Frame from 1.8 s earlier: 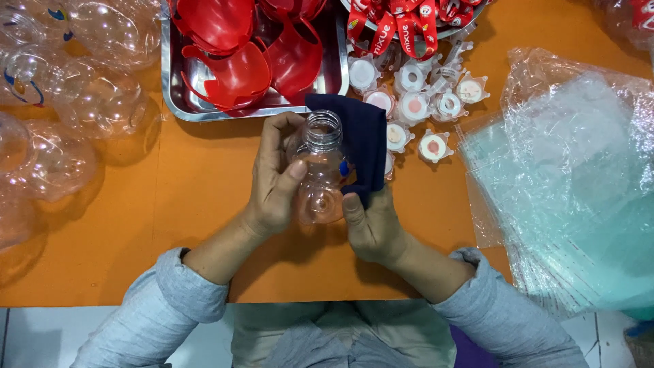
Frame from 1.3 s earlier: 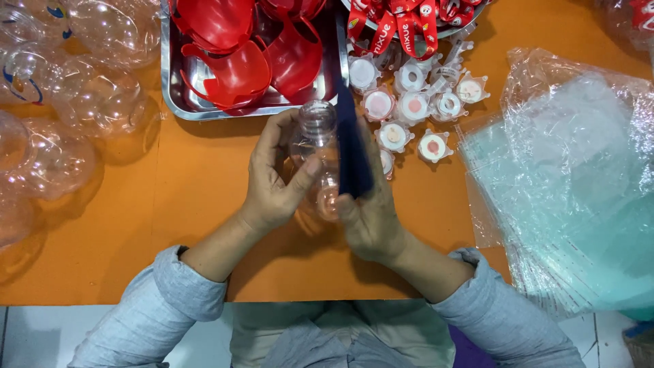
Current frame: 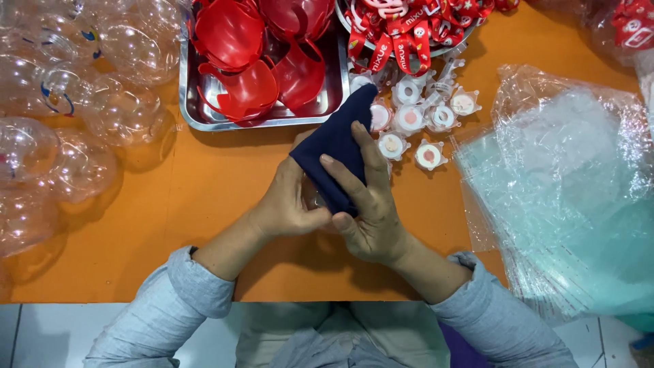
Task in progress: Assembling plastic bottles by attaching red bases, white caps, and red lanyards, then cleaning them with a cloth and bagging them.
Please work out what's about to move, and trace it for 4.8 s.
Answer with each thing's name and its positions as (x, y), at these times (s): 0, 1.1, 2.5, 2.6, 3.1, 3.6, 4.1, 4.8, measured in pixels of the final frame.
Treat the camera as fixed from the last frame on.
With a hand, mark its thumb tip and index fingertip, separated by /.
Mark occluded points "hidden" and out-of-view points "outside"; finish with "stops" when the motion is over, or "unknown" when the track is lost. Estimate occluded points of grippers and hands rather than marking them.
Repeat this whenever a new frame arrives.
clear snowman-shaped plastic bottle: (317, 186) (322, 177) (320, 169) (318, 170) (316, 167) (316, 166) (321, 170) (318, 174)
navy blue cloth: (335, 149) (344, 160) (352, 140) (354, 142) (344, 143) (340, 147) (350, 136) (341, 142)
left hand: (331, 203)/(332, 136) (339, 205)/(324, 130) (314, 171)/(320, 130) (315, 170)/(321, 131) (310, 166)/(318, 130) (310, 162)/(318, 133) (312, 171)/(321, 128) (312, 177)/(319, 131)
right hand: (336, 218)/(325, 158) (330, 212)/(319, 160) (335, 191)/(353, 134) (325, 205)/(352, 139) (325, 207)/(334, 144) (320, 200)/(331, 143) (332, 209)/(358, 129) (333, 216)/(346, 142)

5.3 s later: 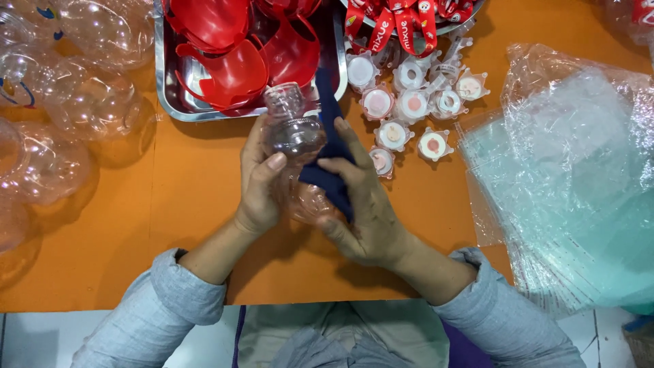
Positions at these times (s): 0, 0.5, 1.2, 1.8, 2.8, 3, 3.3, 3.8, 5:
clear snowman-shaped plastic bottle: (302, 157) (304, 156) (312, 165) (317, 159) (309, 159) (310, 163) (312, 173) (316, 157) (305, 151)
navy blue cloth: (331, 151) (330, 161) (346, 160) (354, 158) (346, 162) (348, 160) (357, 174) (356, 159) (344, 169)
left hand: (282, 156)/(291, 111) (296, 157)/(297, 112) (286, 165)/(306, 123) (303, 155)/(310, 109) (311, 144)/(298, 104) (304, 144)/(295, 107) (277, 156)/(306, 113) (315, 157)/(312, 116) (304, 147)/(307, 118)
right hand: (322, 220)/(323, 163) (316, 217)/(309, 174) (330, 228)/(346, 168) (310, 223)/(350, 158) (307, 219)/(343, 159) (315, 227)/(346, 153) (325, 233)/(339, 144) (318, 224)/(356, 142) (321, 206)/(339, 143)

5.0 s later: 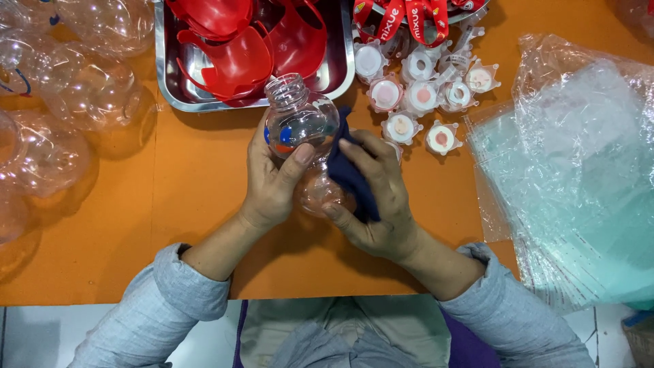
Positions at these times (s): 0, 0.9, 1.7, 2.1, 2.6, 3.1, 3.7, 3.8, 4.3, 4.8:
navy blue cloth: (349, 168) (342, 165) (335, 165) (336, 164) (336, 162) (335, 162) (332, 161) (329, 164) (342, 164) (346, 161)
left hand: (309, 145)/(312, 114) (303, 142)/(307, 112) (288, 117)/(324, 106) (296, 120)/(320, 116) (293, 115)/(321, 113) (296, 109)/(324, 109) (301, 114)/(323, 112) (298, 116)/(322, 111) (300, 132)/(315, 120) (297, 130)/(310, 122)
right hand: (326, 205)/(345, 141) (325, 213)/(341, 145) (329, 213)/(328, 162) (329, 208)/(328, 156) (324, 202)/(326, 162) (319, 200)/(332, 140) (316, 206)/(324, 151) (306, 221)/(309, 172) (316, 212)/(340, 148) (319, 207)/(343, 183)

